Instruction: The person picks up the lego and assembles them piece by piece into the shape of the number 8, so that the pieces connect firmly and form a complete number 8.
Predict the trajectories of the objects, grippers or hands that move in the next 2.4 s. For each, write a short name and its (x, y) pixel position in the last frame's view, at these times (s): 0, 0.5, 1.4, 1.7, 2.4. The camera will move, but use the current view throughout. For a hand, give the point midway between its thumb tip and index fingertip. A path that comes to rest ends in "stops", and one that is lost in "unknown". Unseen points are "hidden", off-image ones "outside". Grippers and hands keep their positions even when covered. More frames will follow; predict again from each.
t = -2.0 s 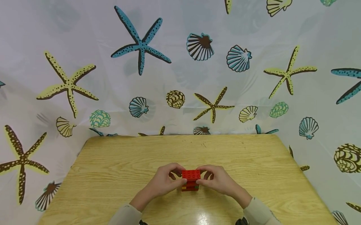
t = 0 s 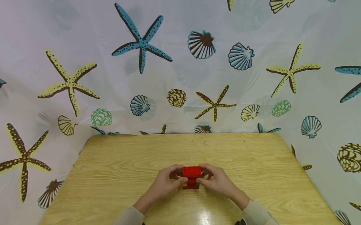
red, green and yellow lego figure-8 assembly: (191, 177) (189, 173) (189, 169) stops
left hand: (178, 167) (175, 160) (174, 158) stops
right hand: (185, 167) (184, 160) (183, 155) stops

